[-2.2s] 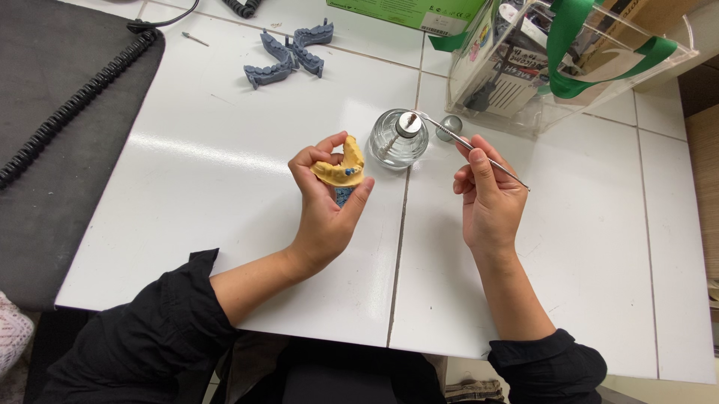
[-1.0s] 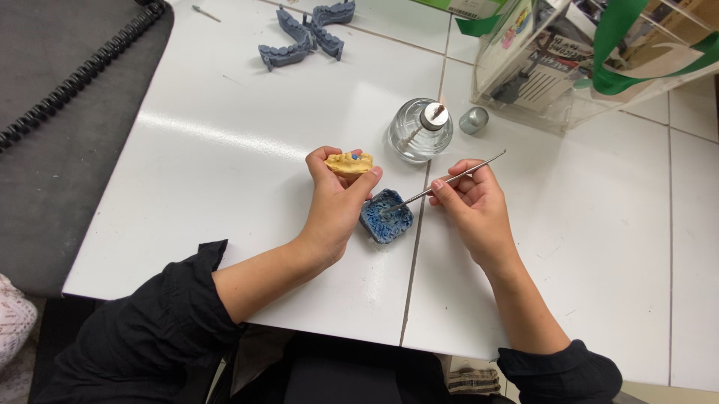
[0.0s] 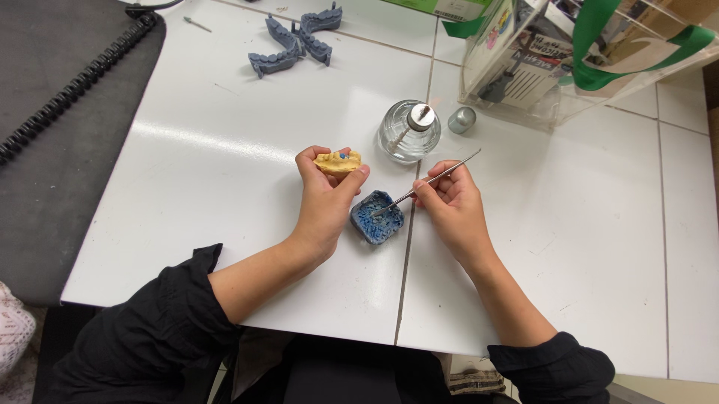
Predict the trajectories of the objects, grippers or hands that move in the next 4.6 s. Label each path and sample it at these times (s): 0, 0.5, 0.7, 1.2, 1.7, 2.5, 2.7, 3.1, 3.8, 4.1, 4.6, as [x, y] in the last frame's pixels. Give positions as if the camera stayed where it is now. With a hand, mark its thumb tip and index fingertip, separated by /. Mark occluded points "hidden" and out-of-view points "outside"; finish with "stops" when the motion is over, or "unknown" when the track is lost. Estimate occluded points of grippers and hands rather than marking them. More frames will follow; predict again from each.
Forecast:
yellow dental cast: [338, 163] [340, 161] [356, 165] [405, 229] [399, 220] [399, 212] stops
metal wax carving tool: [433, 180] [498, 152] [505, 128] [499, 126] [509, 127] [523, 209] [521, 209] [520, 207] [517, 208] [517, 208] [529, 156]
small square dish of blue wax: [376, 217] [376, 217] [376, 217] [371, 207] [359, 191] stops
left hand: [364, 169]/[332, 150] [366, 170]/[336, 147] [380, 182]/[352, 149] [412, 260]/[405, 220] [412, 245]/[400, 213] [415, 236]/[391, 208] [416, 237]/[392, 209] [416, 240]/[404, 199] [414, 243]/[409, 190] [413, 242]/[402, 204] [410, 235]/[390, 208]
right hand: [419, 184]/[429, 175] [486, 149]/[499, 144] [501, 125]/[517, 125] [488, 119]/[504, 120] [506, 126]/[509, 110] [500, 208]/[500, 207] [500, 206]/[498, 206] [497, 204]/[497, 205] [494, 204]/[495, 204] [495, 203]/[495, 203] [523, 152]/[522, 142]

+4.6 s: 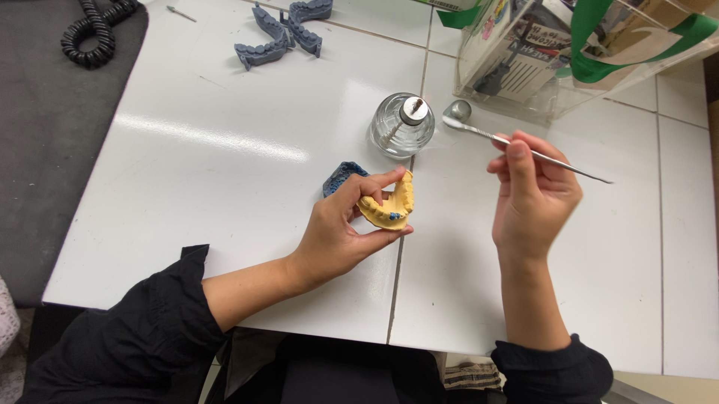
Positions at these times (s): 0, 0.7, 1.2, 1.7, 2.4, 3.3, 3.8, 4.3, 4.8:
yellow dental cast: [389, 206] [354, 146] [350, 146] [354, 148] [341, 145] [398, 221] [382, 195] stops
metal wax carving tool: [526, 150] [480, 140] [420, 169] [421, 170] [454, 146] [493, 122] [509, 135] [491, 173] [488, 173]
small square dish of blue wax: [346, 184] [346, 184] [346, 184] [346, 184] [346, 184] [347, 175] [340, 164] stops
left hand: [405, 231]/[384, 205] [377, 160]/[351, 141] [372, 157]/[347, 139] [377, 158]/[350, 140] [363, 152]/[340, 137] [414, 251]/[396, 217] [401, 217]/[381, 188] stops
right hand: [520, 147]/[519, 136] [470, 141]/[475, 129] [404, 174]/[416, 165] [404, 175]/[417, 165] [451, 145]/[463, 138] [489, 117]/[504, 121] [506, 136]/[512, 110] [471, 176]/[481, 155] [466, 176]/[478, 156]

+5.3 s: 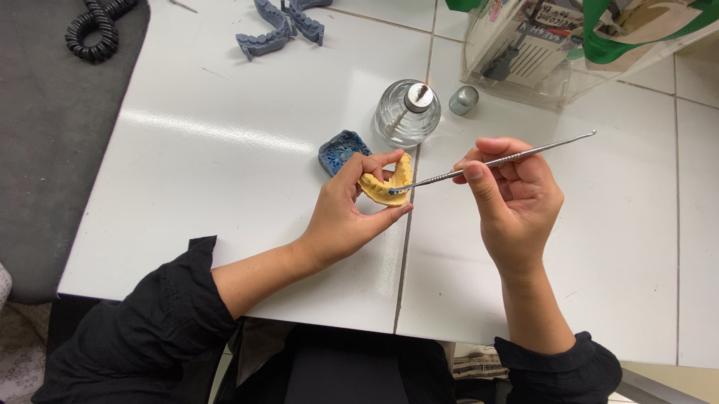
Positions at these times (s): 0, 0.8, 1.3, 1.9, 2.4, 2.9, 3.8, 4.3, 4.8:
metal wax carving tool: [494, 163] [499, 161] [514, 128] [500, 118] [516, 118] [513, 176] [496, 185] [498, 181] [501, 179]
right hand: [472, 165]/[483, 145] [479, 162]/[491, 143] [503, 122]/[509, 120] [488, 111]/[495, 106] [507, 113]/[517, 94] [481, 178]/[500, 145] [455, 186]/[477, 152] [459, 182]/[480, 148] [463, 181]/[483, 147]

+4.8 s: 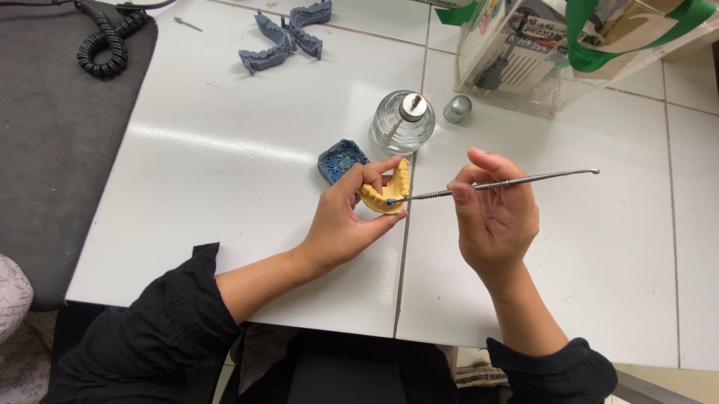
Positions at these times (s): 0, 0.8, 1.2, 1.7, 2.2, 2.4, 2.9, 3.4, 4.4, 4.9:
yellow dental cast: [386, 191] [385, 190] [385, 190] [384, 191] [383, 191] [383, 190] [381, 191] [380, 189] [374, 179] [372, 175]
metal wax carving tool: [497, 184] [497, 185] [497, 185] [488, 187] [489, 187] [488, 187] [490, 186] [525, 171] [490, 123] [480, 127]
left hand: [404, 215]/[381, 194] [403, 215]/[380, 194] [403, 215]/[380, 194] [402, 215]/[379, 192] [401, 214]/[380, 192] [401, 213]/[380, 191] [400, 215]/[380, 191] [396, 212]/[375, 192] [392, 200]/[371, 174] [390, 197]/[363, 136]
right hand: [459, 187]/[478, 154] [461, 185]/[481, 153] [460, 187]/[478, 156] [450, 188]/[467, 158] [452, 186]/[470, 158] [449, 189]/[467, 159] [452, 186]/[471, 158] [505, 166]/[515, 157] [496, 127]/[492, 113] [486, 128]/[480, 114]

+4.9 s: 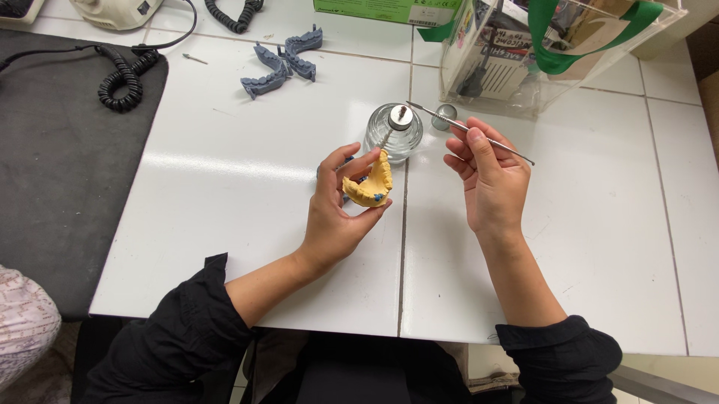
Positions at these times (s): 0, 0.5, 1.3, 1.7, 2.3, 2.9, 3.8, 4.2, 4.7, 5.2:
yellow dental cast: [370, 184] [370, 184] [374, 189] [376, 192] [376, 193] [376, 193] [374, 191] [376, 193] [377, 199] [378, 199]
metal wax carving tool: [470, 132] [469, 132] [477, 152] [503, 225] [471, 227] [469, 226] [472, 225] [477, 224] [511, 164] [421, 202]
left hand: [388, 205]/[358, 149] [390, 204]/[371, 162] [395, 212]/[372, 165] [397, 214]/[381, 181] [395, 215]/[376, 198] [393, 214]/[375, 196] [394, 214]/[374, 196] [395, 215]/[375, 198] [393, 221]/[373, 170] [391, 220]/[367, 163]
right hand: [476, 133]/[469, 120] [476, 133]/[469, 120] [491, 149]/[492, 138] [472, 214]/[499, 209] [433, 216]/[452, 216] [431, 216]/[449, 216] [435, 214]/[454, 213] [443, 211]/[464, 210] [510, 159]/[512, 147] [369, 251]/[430, 154]

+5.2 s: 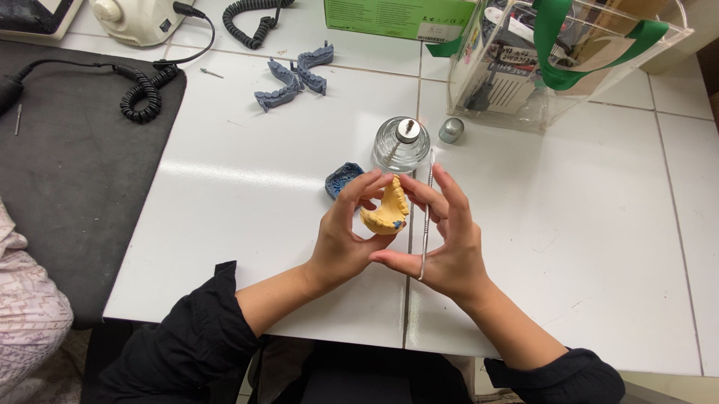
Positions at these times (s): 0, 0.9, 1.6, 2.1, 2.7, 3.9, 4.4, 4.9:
yellow dental cast: [385, 210] [402, 254] [396, 216] [396, 207] [387, 194] [341, 147] [334, 147] [358, 166]
metal wax carving tool: [428, 213] [445, 224] [501, 169] [492, 146] [474, 140] [411, 194] [429, 180] [485, 147]
left hand: [398, 231]/[375, 174] [406, 269]/[397, 252] [411, 244]/[386, 169] [411, 234]/[393, 176] [402, 222]/[376, 163] [361, 169]/[325, 121] [359, 167]/[320, 121] [379, 190]/[342, 136]
right hand: [376, 261]/[437, 166] [387, 284]/[439, 240] [540, 195]/[514, 162] [505, 143]/[499, 140] [485, 142]/[480, 137] [406, 196]/[401, 190] [426, 180]/[419, 175] [485, 150]/[487, 143]

